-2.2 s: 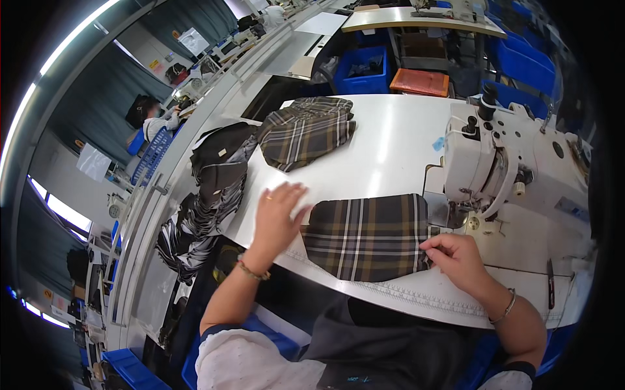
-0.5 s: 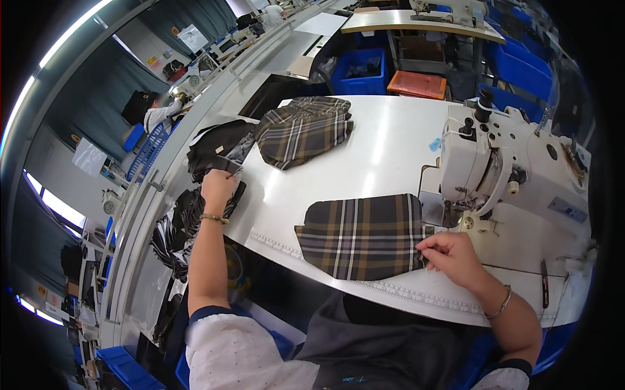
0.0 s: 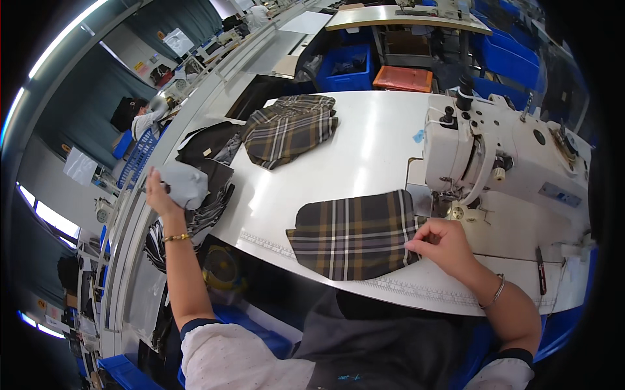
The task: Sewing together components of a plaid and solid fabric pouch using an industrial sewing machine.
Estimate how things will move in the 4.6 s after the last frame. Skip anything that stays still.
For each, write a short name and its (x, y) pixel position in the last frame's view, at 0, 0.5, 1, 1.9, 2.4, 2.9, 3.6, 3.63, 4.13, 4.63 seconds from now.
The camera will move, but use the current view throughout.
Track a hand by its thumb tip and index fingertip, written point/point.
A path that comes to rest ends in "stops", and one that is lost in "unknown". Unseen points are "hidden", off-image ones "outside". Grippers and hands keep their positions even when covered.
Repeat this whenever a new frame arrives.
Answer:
plaid fabric panel: (353, 236) (397, 238) (395, 210) hidden hidden hidden hidden hidden hidden hidden
black fabric panel with sticker: (185, 183) (343, 263) (370, 249) (396, 264) (397, 265) (399, 265) (395, 280) (394, 280) (395, 279) (383, 269)
left hand: (154, 170)/(160, 168) (375, 208)/(351, 207) (378, 231)/(371, 199) (406, 243)/(403, 229) (403, 248)/(384, 239) (414, 245)/(403, 233) (406, 260)/(402, 255) (406, 259)/(402, 254) (407, 254)/(404, 248) (399, 236)/(395, 233)
right hand: (411, 245)/(411, 237) (409, 247)/(403, 244) (408, 247)/(416, 249) (422, 256)/(434, 253) (428, 249)/(439, 250) (426, 252)/(439, 253) (420, 258)/(427, 255) (420, 259)/(427, 253) (418, 259)/(423, 245) (422, 259)/(421, 249)

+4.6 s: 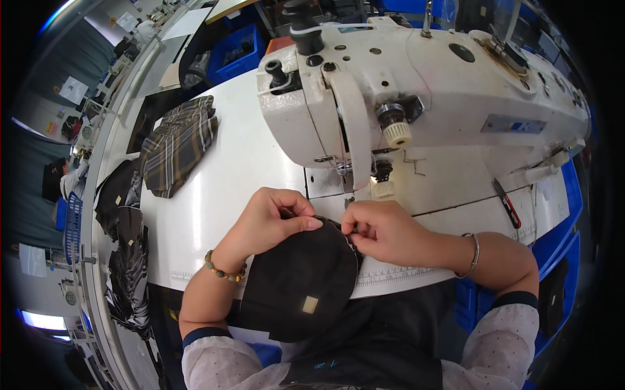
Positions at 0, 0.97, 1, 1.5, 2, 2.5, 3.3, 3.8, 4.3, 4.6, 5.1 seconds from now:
plaid fabric panel: hidden hidden hidden hidden hidden (277, 244) (290, 230) (298, 221) (304, 227) (304, 230) (236, 229)
black fabric panel with sticker: (299, 279) (304, 275) (304, 275) (296, 276) (279, 255) (286, 206) (256, 185) (251, 176) (257, 183) stops
left hand: (317, 224)/(311, 222) (310, 225)/(302, 222) (310, 225)/(302, 222) (308, 229)/(302, 225) (323, 197)/(319, 191) (336, 154)/(344, 133) (302, 217)/(319, 186) (293, 194)/(316, 178) (329, 196)/(332, 182) (331, 194)/(332, 183) (325, 202)/(338, 194)
right hand: (353, 240)/(348, 230) (348, 242)/(362, 234) (347, 242)/(361, 232) (357, 252)/(342, 250) (358, 236)/(345, 230) (360, 211)/(346, 195) (357, 215)/(339, 194) (355, 224)/(334, 204) (358, 233)/(342, 216) (358, 232)/(344, 216) (364, 235)/(345, 217)

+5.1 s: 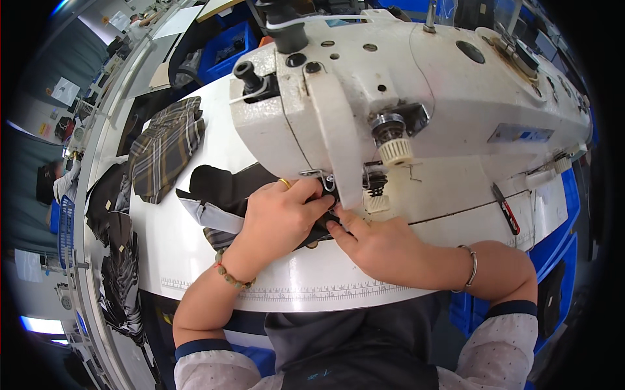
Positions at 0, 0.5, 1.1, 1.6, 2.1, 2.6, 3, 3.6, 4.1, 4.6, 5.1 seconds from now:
plaid fabric panel: (223, 238) (221, 249) (226, 247) (226, 250) (238, 208) (242, 215) (238, 214) hidden hidden (311, 263) (313, 284)
black fabric panel with sticker: (244, 193) (249, 200) (252, 200) (250, 198) (268, 206) (275, 207) (270, 201) (281, 206) (277, 196) (280, 211) (288, 208)
left hand: (315, 209)/(328, 200) (315, 224)/(329, 211) (320, 212)/(331, 190) (316, 212)/(328, 190) (308, 240)/(324, 213) (321, 236)/(330, 217) (321, 230)/(333, 197) (311, 247)/(330, 215) (325, 223)/(328, 198) (289, 263)/(294, 252) (310, 270)/(332, 249)
right hand: (356, 242)/(336, 224) (351, 248)/(341, 228) (354, 237)/(338, 214) (354, 233)/(340, 214) (342, 259)/(327, 233) (339, 270)/(336, 237) (335, 264)/(339, 231) (337, 286)/(333, 247) (333, 279)/(341, 237) (332, 272)/(334, 226) (337, 275)/(333, 266)

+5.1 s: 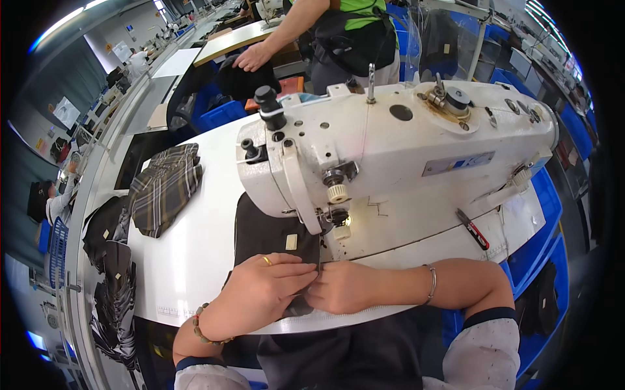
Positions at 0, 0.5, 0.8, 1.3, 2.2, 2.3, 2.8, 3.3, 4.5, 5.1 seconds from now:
black fabric panel with sticker: (275, 242) (274, 253) (277, 255) (275, 252) (268, 229) (268, 228) (253, 214) (248, 208) (248, 212) (243, 224)
left hand: (296, 292)/(314, 274) (297, 301)/(313, 286) (301, 303)/(316, 285) (304, 301)/(317, 283) (298, 265)/(315, 248) (301, 265)/(318, 248) (298, 251)/(310, 228) (299, 237)/(305, 225) (305, 247)/(308, 234) (302, 246)/(310, 228)
right hand: (321, 300)/(316, 292) (331, 319)/(326, 302) (330, 319)/(327, 304) (330, 316)/(329, 304) (333, 289)/(322, 269) (333, 288)/(322, 269) (327, 266)/(316, 247) (324, 273)/(309, 257) (323, 270)/(310, 259) (324, 269)/(319, 258)

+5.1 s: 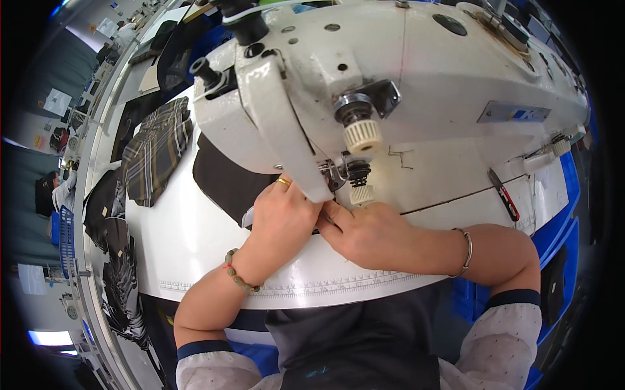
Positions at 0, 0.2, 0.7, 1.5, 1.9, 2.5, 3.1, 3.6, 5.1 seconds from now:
black fabric panel with sticker: (239, 183) (240, 184) (243, 205) (244, 206) (238, 188) (295, 278) (308, 292) (309, 287) (271, 239)
left hand: (310, 206)/(319, 184) (302, 207)/(309, 194) (306, 230)/(325, 207) (311, 230)/(326, 208) (307, 207)/(319, 189) (298, 238)/(270, 228) (302, 239)/(289, 228) (310, 237)/(304, 229) (298, 184)/(288, 160)
right hand: (336, 233)/(330, 220) (337, 232)/(333, 219) (341, 255)/(330, 235) (341, 253)/(334, 231) (337, 234)/(323, 212) (322, 237)/(340, 217) (331, 235)/(347, 233) (333, 229)/(353, 228) (341, 221)/(328, 211)

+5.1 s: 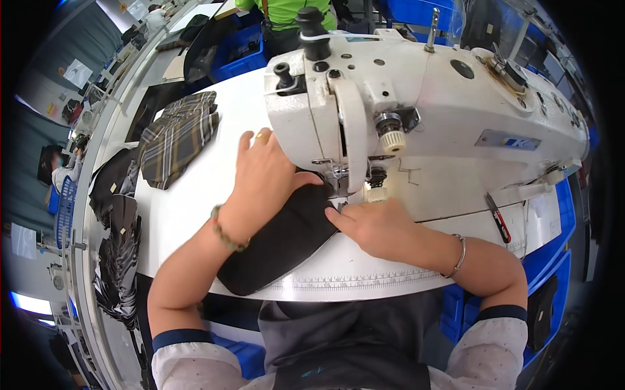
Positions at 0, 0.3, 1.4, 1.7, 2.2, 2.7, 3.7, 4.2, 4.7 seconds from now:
black fabric panel with sticker: (283, 234) (261, 217) (269, 177) (264, 175) (275, 207) (291, 224) (296, 222) (296, 191) (271, 170)
left hand: (315, 186)/(309, 162) (317, 214)/(326, 187) (325, 214)/(332, 202) (321, 201)/(331, 189) (326, 209)/(335, 191) (337, 315)/(323, 242) (324, 280)/(343, 255) (328, 239)/(345, 214) (329, 206)/(339, 191)
right hand: (349, 225)/(339, 215) (346, 224)/(336, 208) (354, 217)/(354, 211) (356, 216)/(356, 211) (360, 220)/(364, 220) (358, 224)/(350, 209) (347, 295)/(349, 284) (354, 252)/(352, 238) (355, 227)/(354, 219)

